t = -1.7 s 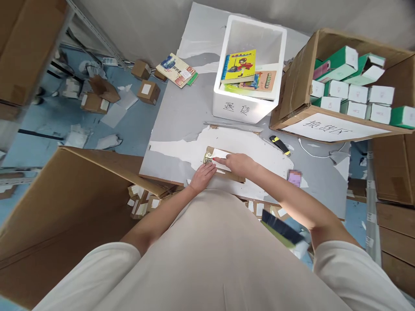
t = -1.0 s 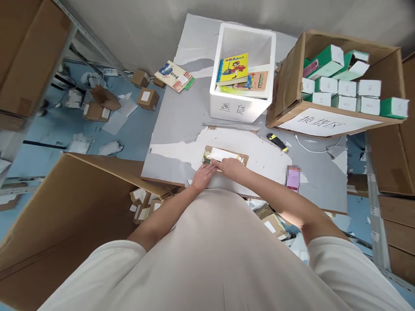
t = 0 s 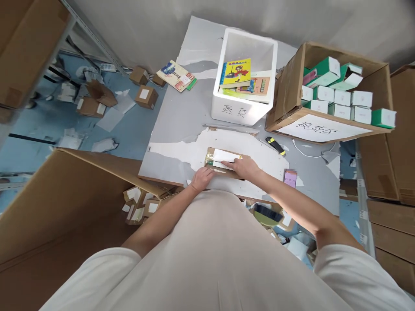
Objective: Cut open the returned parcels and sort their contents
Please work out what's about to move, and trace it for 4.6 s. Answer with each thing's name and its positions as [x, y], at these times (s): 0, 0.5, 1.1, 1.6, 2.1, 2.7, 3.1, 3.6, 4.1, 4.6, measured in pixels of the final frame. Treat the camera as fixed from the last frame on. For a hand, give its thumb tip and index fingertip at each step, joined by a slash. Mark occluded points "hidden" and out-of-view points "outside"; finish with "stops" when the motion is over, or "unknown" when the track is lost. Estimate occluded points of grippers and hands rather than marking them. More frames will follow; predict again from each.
small taped cardboard parcel: [224, 162] [229, 163] [227, 163] [231, 164] [230, 164] [231, 162] [230, 165] [228, 154] [224, 160] [224, 156]
red and black utility knife: [225, 163] [264, 173] [264, 179] [258, 183] [256, 178] [253, 182] [251, 192] [251, 174] [246, 170] [249, 175]
left hand: [212, 174]/[216, 175] [213, 174]/[216, 175] [215, 173]/[216, 172] [224, 178]/[227, 148] [225, 175]/[226, 148] [226, 173]/[226, 145] [227, 173]/[226, 146] [226, 163]/[210, 145] [214, 164]/[210, 152] [210, 144]/[210, 142]
right hand: [235, 166]/[222, 162] [281, 181]/[259, 172] [273, 188]/[263, 176] [258, 185]/[260, 175] [258, 184]/[257, 172] [257, 192]/[254, 179] [257, 199]/[251, 186] [252, 175]/[249, 174] [245, 170]/[242, 170] [250, 172]/[247, 171]

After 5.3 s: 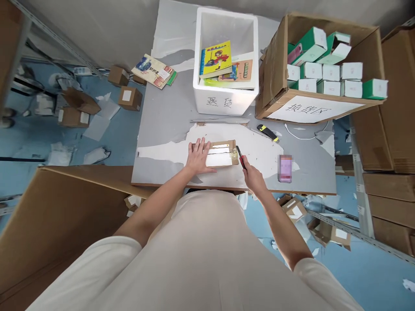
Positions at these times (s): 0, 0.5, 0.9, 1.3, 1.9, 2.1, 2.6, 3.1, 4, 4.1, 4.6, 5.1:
red and black utility knife: [242, 161] [240, 159] [239, 161] [243, 174] [244, 160] [246, 161] [247, 169] [246, 166] [247, 162] [247, 161] [250, 156] [248, 153]
left hand: [216, 169]/[209, 142] [216, 169]/[209, 142] [216, 168]/[210, 143] [217, 169]/[210, 143] [201, 166]/[198, 158] [200, 158]/[200, 162] [204, 178]/[197, 163] [200, 170]/[199, 162] [201, 164]/[200, 160] [201, 163]/[200, 159] [200, 158]/[199, 161] [202, 151]/[199, 157]
right hand: [245, 171]/[244, 156] [244, 168]/[240, 154] [244, 175]/[241, 159] [248, 185]/[246, 170] [243, 161]/[243, 161] [245, 162]/[245, 161] [245, 170]/[245, 168] [245, 166]/[245, 165] [247, 163]/[245, 161] [247, 162]/[245, 160] [250, 155]/[249, 155] [247, 153]/[245, 153]

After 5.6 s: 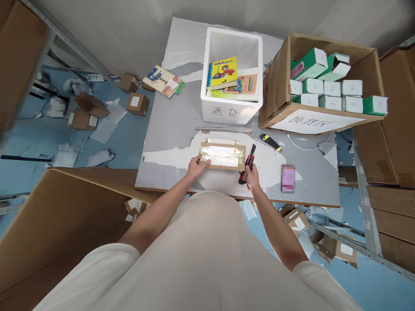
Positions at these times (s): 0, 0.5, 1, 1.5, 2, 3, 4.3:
red and black utility knife: [248, 165] [244, 168] [217, 158] [243, 164] [247, 170] [254, 183] [255, 190]
left hand: [209, 159]/[205, 159] [214, 171]/[214, 166] [215, 176]/[221, 168] [213, 173]/[221, 168] [215, 170]/[220, 167] [216, 173]/[216, 146] [217, 175]/[214, 147]
right hand: [246, 164]/[246, 164] [242, 166]/[243, 167] [227, 164]/[215, 156] [251, 168]/[235, 162] unknown

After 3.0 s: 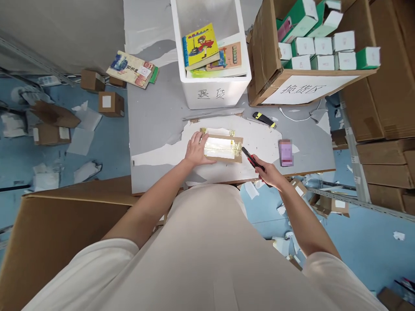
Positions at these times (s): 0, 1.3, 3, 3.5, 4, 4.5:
red and black utility knife: [255, 164] [258, 171] [241, 144] [245, 160] [250, 159] [250, 161]
left hand: [215, 163]/[209, 134] [216, 164]/[208, 135] [213, 169]/[208, 166] [207, 150]/[194, 145] [217, 163]/[206, 142] [219, 164]/[204, 141]
right hand: [255, 167]/[251, 153] [254, 175]/[259, 162] [242, 148]/[241, 145] [244, 157]/[242, 156] [251, 163]/[249, 150] [251, 163]/[247, 150]

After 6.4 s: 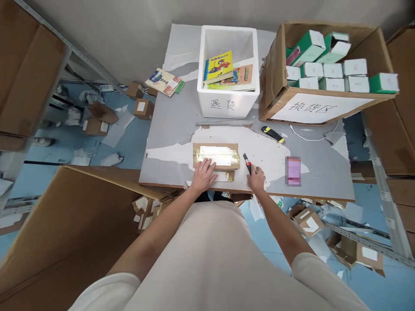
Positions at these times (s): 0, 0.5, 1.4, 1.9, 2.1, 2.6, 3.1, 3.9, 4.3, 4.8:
small taped cardboard parcel: [217, 158] [211, 159] [215, 155] [218, 158] [218, 159] [218, 156] [215, 155] [218, 153] [218, 149] [222, 148]
red and black utility knife: [249, 165] hidden hidden hidden hidden [248, 176] stops
green and white product box: hidden hidden hidden [218, 160] [218, 160] [218, 160] [214, 157] [216, 159] [217, 150] [209, 152]
left hand: [216, 174]/[215, 164] [217, 179]/[216, 165] [203, 171]/[201, 147] [201, 162]/[204, 158] [218, 169]/[208, 168] [207, 176]/[197, 150] [208, 174]/[194, 150] [209, 174]/[202, 156] [210, 170]/[202, 153] [210, 169]/[202, 154]
right hand: [251, 172]/[253, 164] [221, 152]/[217, 143] [225, 167]/[222, 159] [228, 164]/[225, 164] [222, 163]/[225, 163] [239, 162]/[237, 152] [204, 164]/[197, 155] [230, 160]/[225, 150] [226, 156]/[224, 138] [210, 172]/[204, 147]

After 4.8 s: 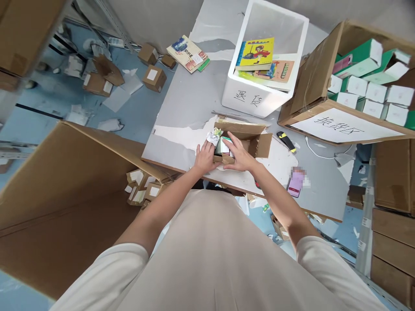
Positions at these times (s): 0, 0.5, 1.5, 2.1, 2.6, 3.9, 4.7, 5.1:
small taped cardboard parcel: [239, 145] [238, 144] [236, 120] [238, 131] stops
green and white product box: [224, 145] [224, 147] [258, 153] [229, 162] [231, 169] [222, 174] [219, 162] [219, 162]
pink thermos bottle: hidden hidden hidden [217, 146] [231, 169] [244, 165] [261, 159] [257, 154]
left hand: [220, 162]/[215, 146] [220, 162]/[215, 146] [220, 140]/[218, 120] [229, 163]/[211, 146] [229, 180]/[227, 162] [229, 189]/[209, 152] [229, 171]/[240, 163] [234, 185]/[235, 163]
right hand: [222, 166]/[221, 139] [230, 149]/[222, 141] [270, 169]/[279, 144] [246, 171]/[245, 165] [253, 164]/[249, 159] [257, 156]/[262, 146] [305, 147]/[298, 132] unknown

